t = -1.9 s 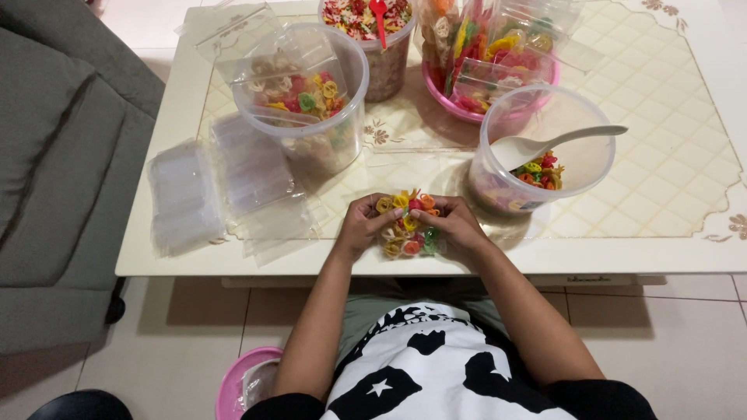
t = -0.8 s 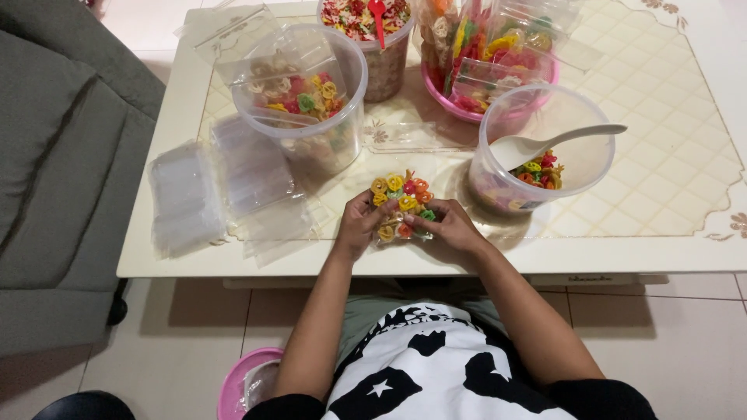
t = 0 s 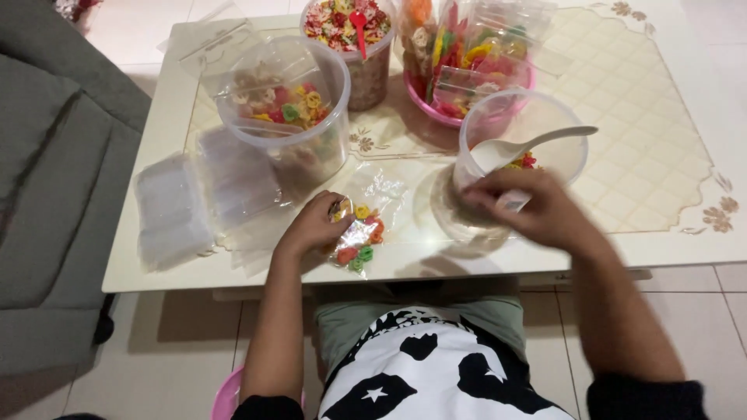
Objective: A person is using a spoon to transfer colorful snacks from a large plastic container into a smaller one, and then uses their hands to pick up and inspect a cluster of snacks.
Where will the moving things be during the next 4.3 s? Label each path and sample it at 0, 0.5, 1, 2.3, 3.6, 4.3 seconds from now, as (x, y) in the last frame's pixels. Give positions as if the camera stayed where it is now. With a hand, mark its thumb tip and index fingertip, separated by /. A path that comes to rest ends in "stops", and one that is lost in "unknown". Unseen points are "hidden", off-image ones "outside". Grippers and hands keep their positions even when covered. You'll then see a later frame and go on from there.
clear zip bag of colorful snacks: (364, 224) (373, 212) (373, 216) (377, 212) stops
large white plastic spoon: (522, 147) (508, 153) (521, 138) (513, 162) (470, 131) (496, 105)
left hand: (353, 220)/(345, 204) (412, 215)/(360, 174) (414, 232)/(374, 168) (410, 233)/(381, 166) (413, 225)/(381, 153) (413, 222)/(379, 150)
right hand: (475, 206)/(467, 189) (526, 154)/(534, 148) (546, 134)/(550, 130) (525, 160)/(538, 153) (495, 130)/(511, 131) (526, 111)/(545, 106)

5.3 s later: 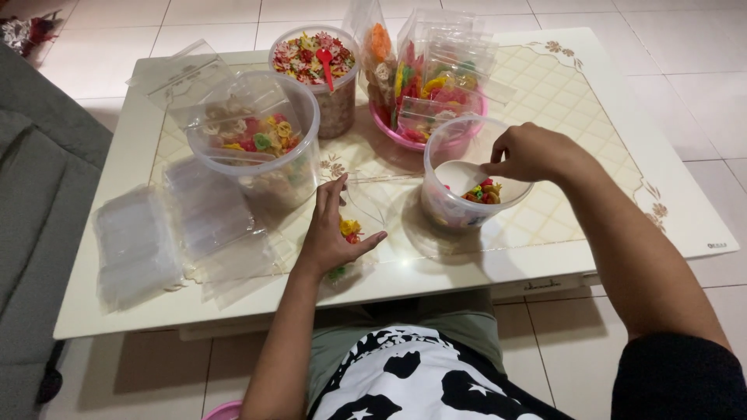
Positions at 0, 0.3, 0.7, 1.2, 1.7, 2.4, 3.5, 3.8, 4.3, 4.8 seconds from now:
large white plastic spoon: (472, 175) (477, 168) (485, 166) (455, 140) (378, 187) (465, 174) (481, 148) (451, 142) (382, 186) (487, 123)
right hand: (485, 171)/(496, 166) (496, 165)/(508, 166) (504, 164)/(523, 172) (477, 135)/(493, 136) (418, 168)/(420, 171) (483, 171)/(489, 164) (505, 148)/(517, 152) (472, 139)/(488, 141) (428, 165)/(432, 170) (522, 131)/(531, 122)

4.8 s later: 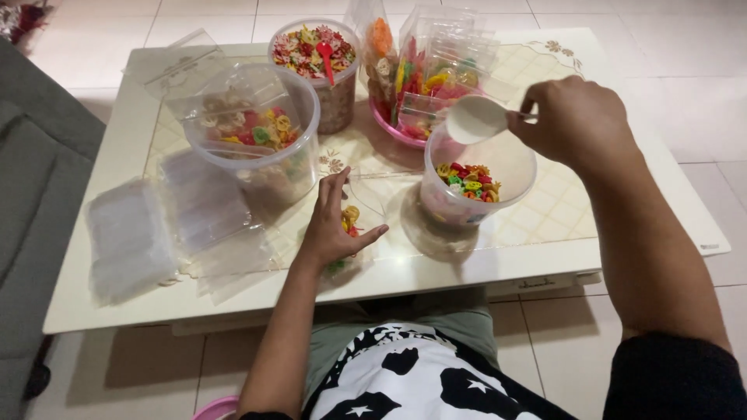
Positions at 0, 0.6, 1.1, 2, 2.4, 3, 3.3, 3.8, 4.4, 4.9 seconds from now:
large white plastic spoon: (487, 118) (471, 185) (472, 173) (391, 168) (383, 177) (471, 176) (464, 181) (467, 172) (483, 148) (389, 168)
right hand: (522, 126)/(531, 117) (481, 180)/(491, 174) (493, 167)/(503, 165) (414, 160)/(423, 154) (419, 171)/(429, 168) (482, 170)/(492, 163) (474, 177)/(482, 172) (488, 167)/(496, 168) (505, 146)/(522, 152) (411, 157)/(420, 151)

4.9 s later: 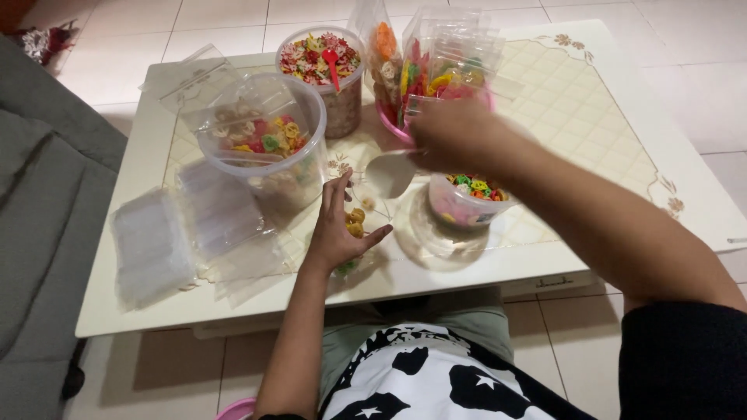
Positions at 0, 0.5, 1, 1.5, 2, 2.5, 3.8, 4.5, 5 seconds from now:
large white plastic spoon: (397, 171) (403, 160) (480, 166) (474, 164) (481, 159) (481, 163) (478, 158) (445, 143) (382, 188)
right hand: (418, 160)/(427, 153) (430, 153)/(438, 150) (497, 163)/(509, 159) (490, 160)/(502, 156) (504, 158)/(516, 160) (498, 161)/(512, 159) (501, 159)/(508, 158) (466, 134)/(479, 141) (423, 172)/(428, 173)

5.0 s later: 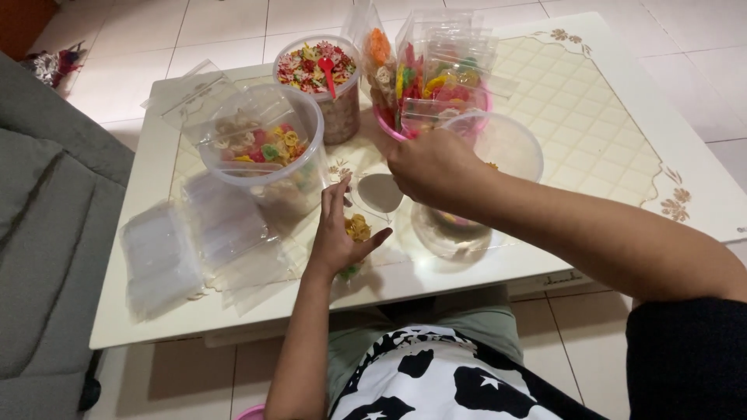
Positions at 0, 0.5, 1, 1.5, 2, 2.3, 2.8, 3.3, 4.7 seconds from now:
large white plastic spoon: (382, 191) (473, 127) (474, 176) (477, 182) (474, 183) (475, 174) (475, 171) (480, 158) (479, 184)
right hand: (421, 175)/(426, 175) (499, 131)/(515, 125) (487, 173)/(495, 167) (493, 177)/(497, 173) (489, 177)/(497, 173) (492, 171)/(504, 168) (491, 167)/(505, 165) (501, 154)/(515, 150) (491, 178)/(501, 172)

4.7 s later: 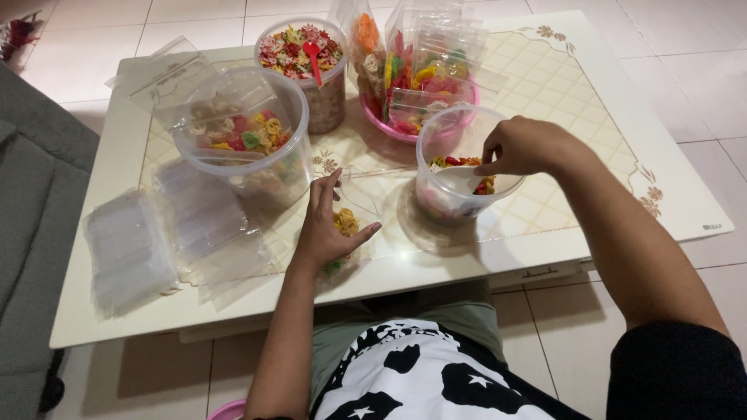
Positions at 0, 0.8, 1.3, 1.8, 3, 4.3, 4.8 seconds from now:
large white plastic spoon: (466, 178) (460, 159) (470, 139) (404, 150) (471, 174) (484, 163) (484, 163)
left hand: (380, 230)/(341, 169) (381, 229)/(341, 169) (379, 231)/(340, 170) (382, 230)/(341, 169) (377, 208)/(317, 157) (369, 245)/(359, 231) (364, 236)/(355, 234)
right hand: (478, 173)/(488, 168) (481, 156)/(492, 155) (497, 135)/(507, 137) (428, 146)/(440, 139) (493, 164)/(495, 160) (362, 241)/(366, 228) (353, 239)/(363, 234)

